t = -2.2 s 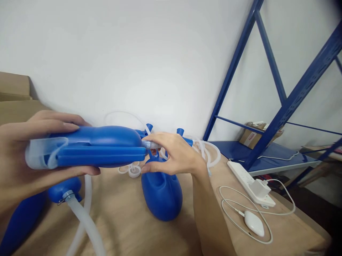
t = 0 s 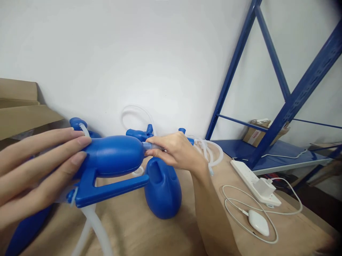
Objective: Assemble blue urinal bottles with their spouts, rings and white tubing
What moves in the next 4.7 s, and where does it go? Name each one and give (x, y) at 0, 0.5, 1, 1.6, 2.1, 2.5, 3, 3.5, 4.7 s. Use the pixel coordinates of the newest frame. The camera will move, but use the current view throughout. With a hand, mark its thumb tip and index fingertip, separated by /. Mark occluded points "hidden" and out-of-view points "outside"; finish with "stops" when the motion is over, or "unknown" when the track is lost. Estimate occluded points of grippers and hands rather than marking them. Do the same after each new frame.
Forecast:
blue spout with handle and clear lid: hidden hidden (98, 140) (95, 143) (88, 144) (88, 144) (88, 143) (88, 143) hidden
white corrugated tube: (136, 108) (134, 113) (139, 119) (140, 120) (139, 119) (137, 118) (138, 120) (135, 115) hidden
right hand: (143, 151)/(143, 145) (152, 150)/(148, 137) (145, 145)/(144, 137) (138, 150)/(139, 141) (130, 153)/(132, 143) (126, 156)/(129, 146) (129, 157)/(127, 147) (130, 151)/(127, 132) (159, 170)/(157, 162)

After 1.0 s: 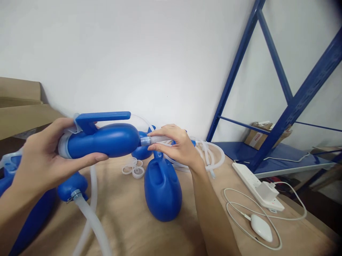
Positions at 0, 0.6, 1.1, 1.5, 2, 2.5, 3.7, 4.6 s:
blue spout with handle and clear lid: (102, 140) (98, 143) (91, 144) (91, 144) (92, 143) (91, 143) hidden (162, 132)
blue urinal bottle: (163, 190) (163, 190) (163, 190) (163, 190) (163, 190) (163, 190) (161, 185) (163, 169)
white corrugated tube: (142, 119) (142, 121) (141, 120) (139, 119) (140, 121) (137, 116) hidden (112, 93)
left hand: (106, 149)/(83, 127) (78, 129)/(86, 125) (69, 134)/(69, 122) unknown
right hand: (147, 145)/(147, 138) (140, 150)/(141, 142) (133, 154)/(134, 143) (129, 157)/(132, 146) (131, 158)/(129, 147) (132, 152)/(130, 132) (160, 172)/(158, 163) (168, 159)/(165, 154)

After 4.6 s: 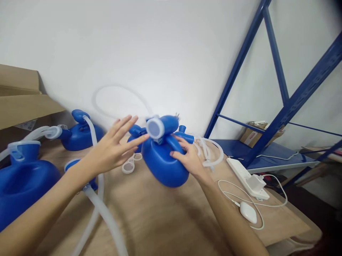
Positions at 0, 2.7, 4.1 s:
blue spout with handle and clear lid: (165, 126) (115, 122) (115, 122)
blue urinal bottle: (165, 161) (111, 141) (111, 141)
white corrugated tube: (115, 86) (137, 83) (137, 83)
blue urinal bottle: (136, 144) (140, 143) (158, 181)
blue spout with handle: (136, 131) (142, 132) (162, 165)
white plastic ring: (128, 168) (128, 168) (147, 168)
left hand: (133, 145)/(150, 137) (114, 173)/(126, 161) (150, 178)/(152, 159)
right hand: (169, 152)/(166, 147) (137, 141)/(145, 130) (167, 174)/(167, 150)

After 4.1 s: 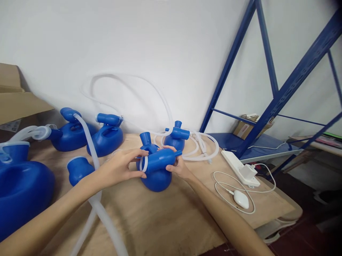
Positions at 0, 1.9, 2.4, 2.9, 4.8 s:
blue urinal bottle: (156, 176) (168, 172) (166, 168) (158, 169) (159, 166)
blue spout with handle: (159, 160) (187, 155) (180, 150) (176, 155) (177, 151)
white plastic ring: (145, 164) (186, 161) (189, 155) (183, 164) (181, 157)
white plastic ring: (133, 154) (133, 154) (115, 163) (111, 152) (132, 146)
right hand: (164, 168)/(163, 145) (194, 147)/(176, 142) (184, 139)/(177, 139) (188, 146)/(177, 136) (186, 143)/(174, 138)

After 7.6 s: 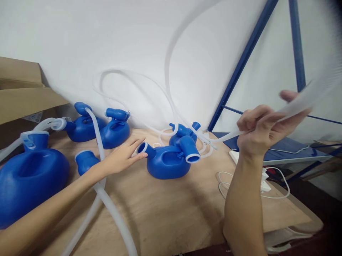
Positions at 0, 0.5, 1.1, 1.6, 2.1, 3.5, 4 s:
white corrugated tube with cap: (266, 106) (179, 99) (145, 125) (156, 136) (157, 109) hidden (150, 95)
left hand: (148, 153)/(146, 138) (174, 167)/(175, 144) (123, 100)/(133, 109) (124, 114)/(119, 110) (150, 147)/(151, 122) unknown

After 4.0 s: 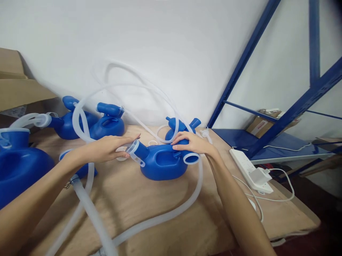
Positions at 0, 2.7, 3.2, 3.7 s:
white corrugated tube with cap: (139, 86) (160, 112) (158, 110) (158, 109)
left hand: (129, 153)/(139, 136) (145, 150)/(146, 151) (145, 151)/(146, 152) (144, 151)/(142, 152)

